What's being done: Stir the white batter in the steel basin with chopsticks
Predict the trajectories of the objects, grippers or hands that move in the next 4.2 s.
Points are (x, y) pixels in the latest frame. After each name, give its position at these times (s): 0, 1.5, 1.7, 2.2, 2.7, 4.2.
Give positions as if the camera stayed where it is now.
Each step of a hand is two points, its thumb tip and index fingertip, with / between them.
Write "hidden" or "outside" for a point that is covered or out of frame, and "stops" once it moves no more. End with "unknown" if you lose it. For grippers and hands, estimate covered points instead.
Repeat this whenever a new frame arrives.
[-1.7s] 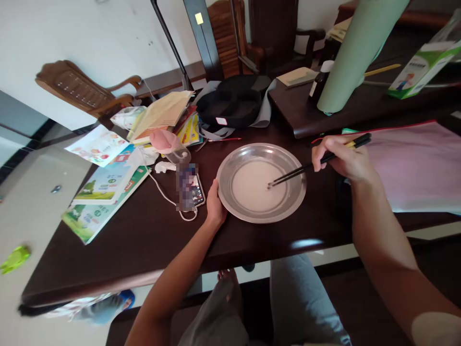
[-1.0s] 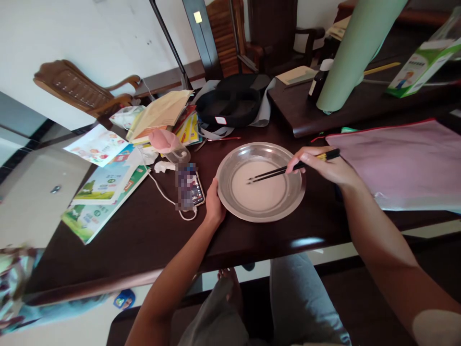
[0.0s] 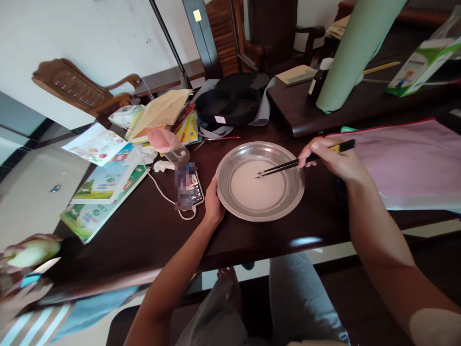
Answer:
pair of black chopsticks: (307, 160) (317, 162) (293, 174) (291, 172) (292, 169) (314, 160)
right hand: (305, 144)/(299, 162) (316, 144)/(309, 163) (294, 161)/(289, 177) (292, 161)/(288, 176) (292, 158)/(287, 174) (311, 144)/(305, 166)

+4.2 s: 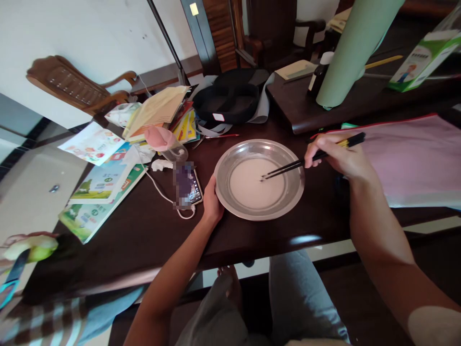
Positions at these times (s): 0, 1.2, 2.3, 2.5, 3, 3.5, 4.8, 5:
pair of black chopsticks: (314, 158) (291, 166) (311, 163) (292, 163) (298, 158) (307, 156) (295, 163) (314, 162)
right hand: (311, 141)/(305, 164) (293, 154)/(287, 171) (310, 143)/(302, 164) (293, 152)/(286, 168) (304, 147)/(289, 154) (311, 140)/(298, 158) (295, 152)/(286, 168) (314, 143)/(303, 165)

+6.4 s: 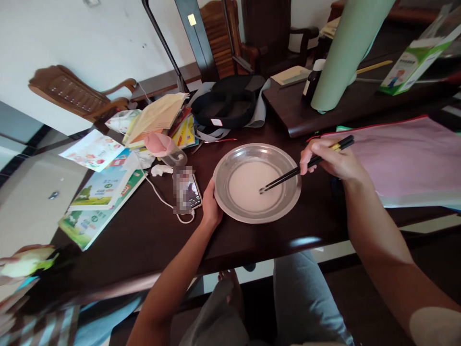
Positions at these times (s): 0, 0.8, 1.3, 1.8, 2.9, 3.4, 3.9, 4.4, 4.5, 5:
pair of black chopsticks: (308, 165) (298, 159) (295, 161) (291, 162) (310, 160) (308, 160) (310, 162) (309, 163) (299, 169) (293, 174)
right hand: (306, 146)/(299, 166) (297, 145)/(289, 163) (293, 149)/(287, 168) (291, 151)/(283, 169) (307, 142)/(299, 162) (306, 143)/(298, 163) (309, 144)/(299, 163) (307, 145)/(297, 164) (297, 152)/(290, 170) (292, 157)/(287, 175)

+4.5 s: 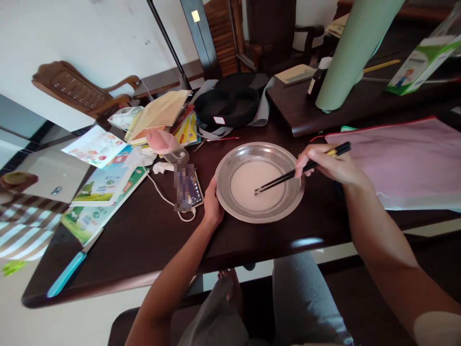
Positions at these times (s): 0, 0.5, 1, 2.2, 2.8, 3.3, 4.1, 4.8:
pair of black chopsticks: (303, 169) (298, 173) (292, 174) (311, 160) (314, 164) (313, 164) (301, 163) (308, 167)
right hand: (303, 152)/(294, 170) (297, 156)/(291, 175) (292, 160)/(286, 178) (309, 143)/(299, 163) (314, 144)/(304, 165) (312, 145)/(303, 166) (300, 148)/(292, 169) (307, 149)/(299, 169)

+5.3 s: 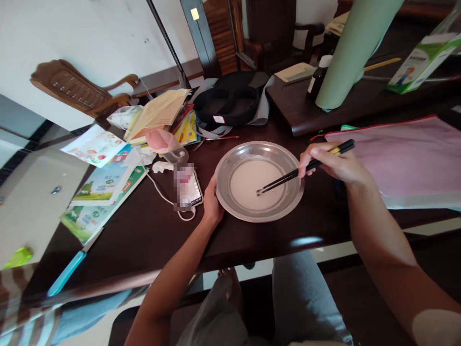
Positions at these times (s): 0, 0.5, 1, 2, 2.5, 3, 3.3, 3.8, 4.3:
pair of black chopsticks: (306, 168) (305, 168) (305, 166) (307, 167) (308, 167) (310, 165) (297, 163) stops

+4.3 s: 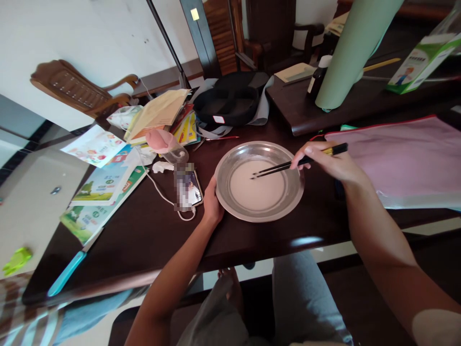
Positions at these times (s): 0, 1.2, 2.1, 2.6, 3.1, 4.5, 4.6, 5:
pair of black chopsticks: (300, 161) (302, 168) (312, 162) (311, 164) (311, 164) (312, 160) (309, 166) (313, 161)
right hand: (300, 147)/(292, 167) (302, 151)/(294, 170) (312, 143)/(301, 161) (312, 145)/(303, 164) (312, 144)/(303, 164) (310, 144)/(301, 162) (309, 148)/(299, 165) (311, 143)/(302, 163)

